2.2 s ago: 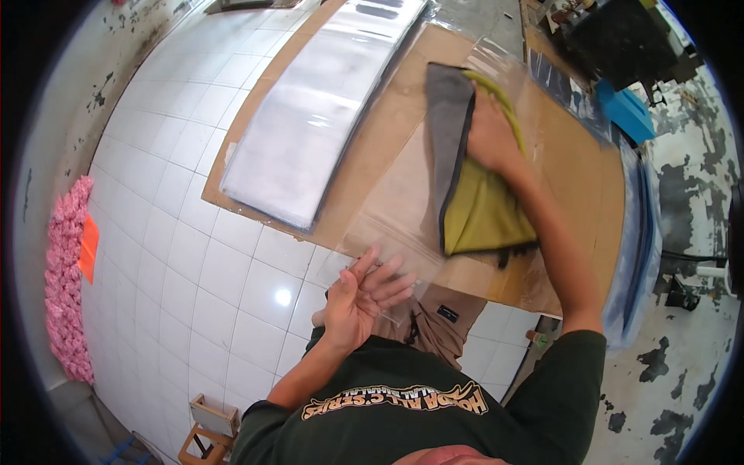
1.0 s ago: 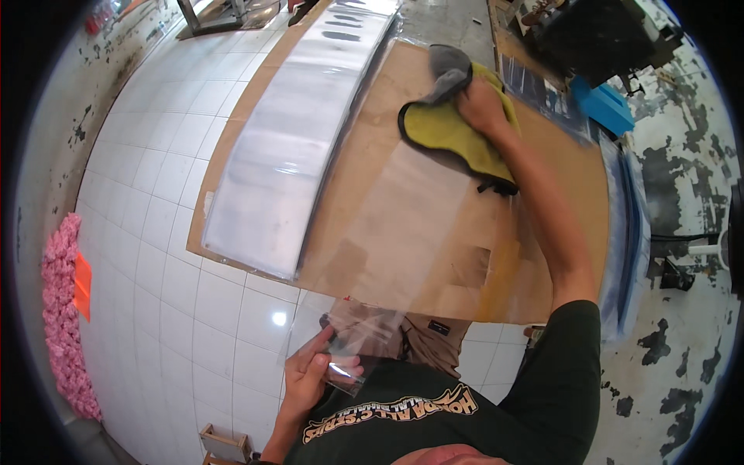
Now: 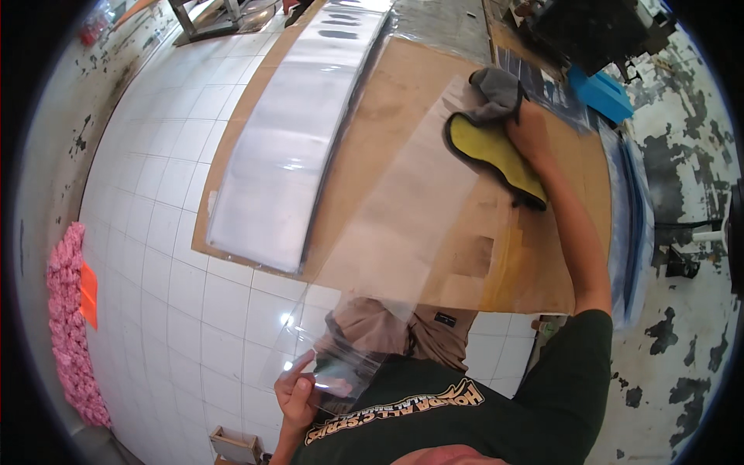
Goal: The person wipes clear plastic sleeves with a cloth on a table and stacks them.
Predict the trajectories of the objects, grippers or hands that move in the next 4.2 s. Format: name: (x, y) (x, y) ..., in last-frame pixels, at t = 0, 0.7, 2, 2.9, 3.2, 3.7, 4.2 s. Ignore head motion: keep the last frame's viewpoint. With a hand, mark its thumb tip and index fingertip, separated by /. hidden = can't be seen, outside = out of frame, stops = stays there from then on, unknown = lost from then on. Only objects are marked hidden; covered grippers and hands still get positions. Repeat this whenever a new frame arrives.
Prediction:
yellow and grey cloth: (494, 137) (534, 162) (534, 162) (534, 162) (517, 156) (572, 82) (563, 188)
clear plastic sleeve: (393, 238) (449, 268) (687, 262) (634, 248) (634, 248) hidden hidden
left hand: (304, 382)/(302, 347) (482, 404)/(495, 337) (686, 163)/(664, 141) (462, 315)/(484, 296) (465, 302)/(483, 277) (467, 309)/(483, 290) (456, 316)/(475, 299)
right hand: (506, 111)/(505, 96) (486, 383)/(502, 315) (687, 338)/(699, 318) (595, 286)/(598, 269) (528, 154)/(524, 157) (643, 104)/(624, 79) (594, 148)/(597, 121)

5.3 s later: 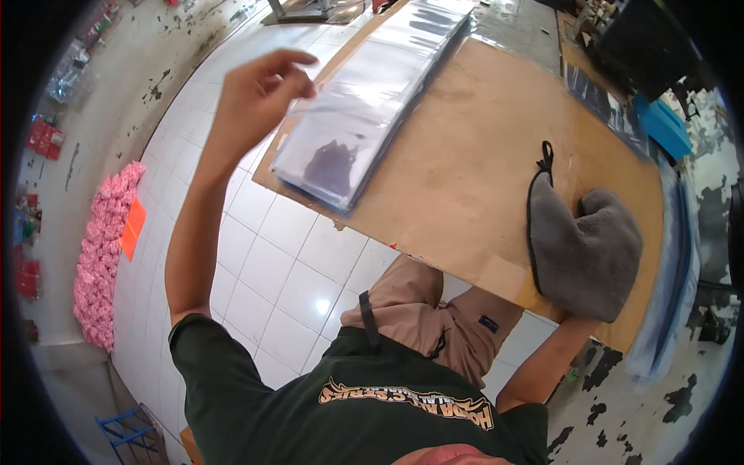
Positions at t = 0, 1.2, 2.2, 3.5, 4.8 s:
yellow and grey cloth: (584, 250) (603, 217) (442, 220) (522, 114) (539, 82)
clear plastic sleeve: (366, 102) (459, 179) (499, 151) (456, 196) (465, 198)
left hand: (302, 78)/(316, 64) (369, 273)/(383, 252) (355, 211)/(412, 191) (384, 249)/(420, 259) (387, 291)/(409, 286)
right hand: (625, 250)/(630, 229) (629, 206)/(631, 159) (412, 265)/(402, 218) (512, 141)/(512, 108) (530, 96)/(533, 77)

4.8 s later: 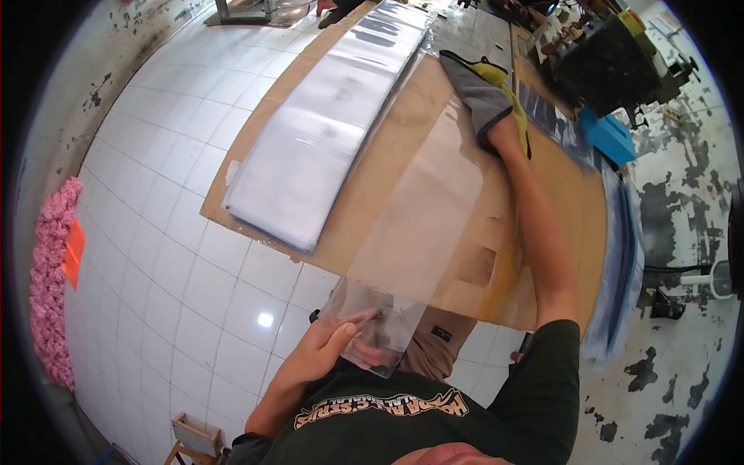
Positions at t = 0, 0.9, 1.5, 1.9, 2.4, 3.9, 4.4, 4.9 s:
yellow and grey cloth: (484, 99) (439, 147) (464, 87) (569, 108) (618, 278) (586, 310) (573, 296) (582, 308)
clear plastic sleeve: (416, 227) (413, 241) (419, 213) (416, 230) (427, 228) (451, 184) (451, 207) (464, 188)
left hand: (351, 326)/(368, 315) (351, 335)/(366, 323) (342, 334)/(358, 323) (359, 345)/(340, 310) (338, 315)/(323, 273) (427, 253)/(451, 241) (466, 207)/(439, 179) (469, 151)/(475, 122)
right hand: (472, 111)/(477, 92) (436, 147)/(445, 113) (480, 78)/(480, 69) (614, 119)/(603, 110) (647, 278)/(636, 263) (619, 298)/(603, 282) (608, 285)/(594, 267) (611, 313)/(603, 293)

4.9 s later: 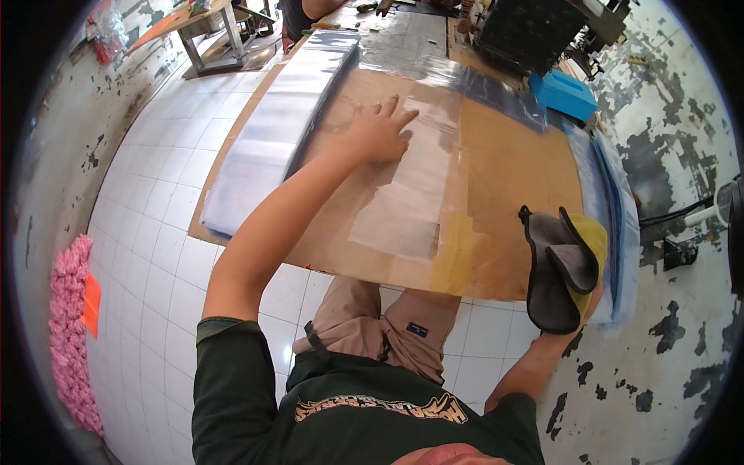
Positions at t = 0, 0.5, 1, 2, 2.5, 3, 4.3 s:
yellow and grey cloth: (564, 267) (545, 263) (539, 255) (337, 219) (350, 204) (370, 178) (411, 96)
clear plastic sleeve: (413, 174) (410, 171) (360, 193) (353, 182) (364, 167) (346, 254) (367, 222)
left hand: (406, 139)/(409, 112) (402, 171)/(412, 145) (331, 303)/(324, 287) (260, 244)/(299, 205) (296, 259)/(321, 230) (312, 331)/(337, 317) (283, 356)/(309, 355)
right hand: (598, 266)/(585, 246) (576, 255)/(563, 238) (557, 247)/(543, 232) (313, 259)/(305, 223) (320, 256)/(308, 220) (344, 215)/(332, 182) (400, 98)/(404, 78)

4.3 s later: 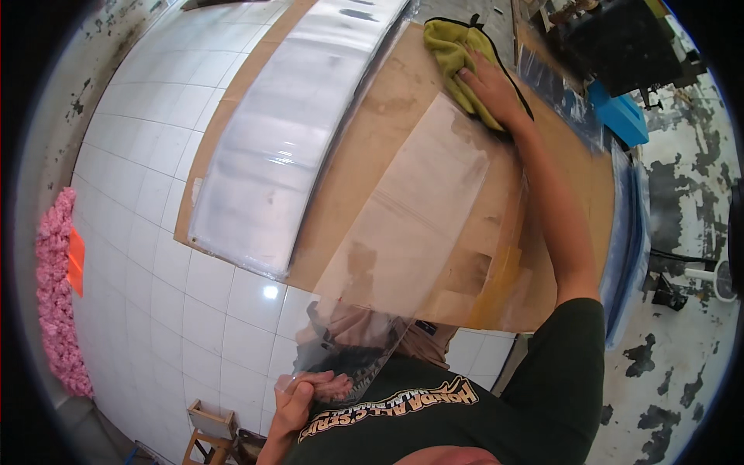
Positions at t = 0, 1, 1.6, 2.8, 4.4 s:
yellow and grey cloth: (467, 70) (450, 85) (534, 122) stops
clear plastic sleeve: (401, 227) (386, 238) (413, 291) (579, 305) (628, 254)
left hand: (305, 384)/(329, 375) (301, 371)/(292, 327) (365, 419)/(359, 349) (573, 254)/(569, 237) (465, 299)/(483, 283)
right hand: (458, 73)/(464, 48) (441, 91)/(448, 67) (557, 270)/(557, 228) (579, 430)/(586, 417) (593, 314)/(612, 321)

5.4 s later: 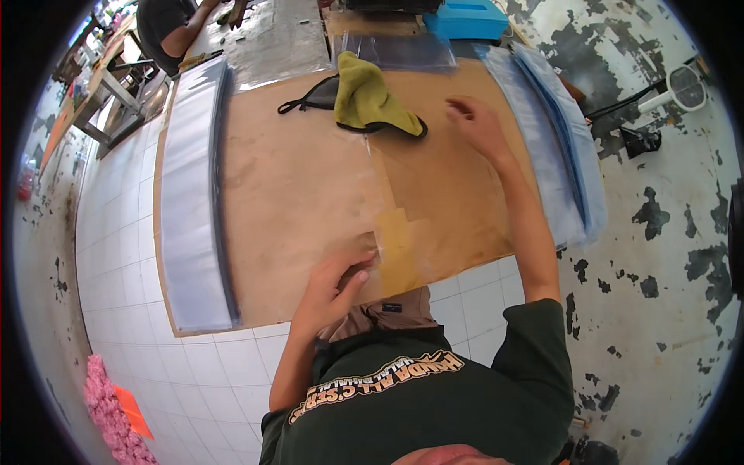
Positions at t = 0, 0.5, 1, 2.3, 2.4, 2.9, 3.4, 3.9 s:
yellow and grey cloth: (366, 99) (362, 123) (403, 173) (443, 190) (444, 192) (448, 197) (454, 203) (456, 219)
clear plastic sleeve: hidden hidden hidden (188, 235) (188, 235) (189, 230) (176, 228) (285, 197)
left hand: (364, 274)/(369, 255) (363, 262)/(358, 233) (317, 159)/(312, 142) (227, 329)/(220, 299) (227, 331)/(222, 303) (189, 301)/(190, 293) (150, 261)/(145, 256) (326, 322)/(326, 315)
right hand: (451, 114)/(454, 102) (391, 70)/(382, 62) (453, 126)/(435, 121) (483, 184)/(461, 167) (483, 185)/(461, 168) (489, 193)/(468, 174) (499, 201)/(478, 178) (506, 211)/(486, 187)

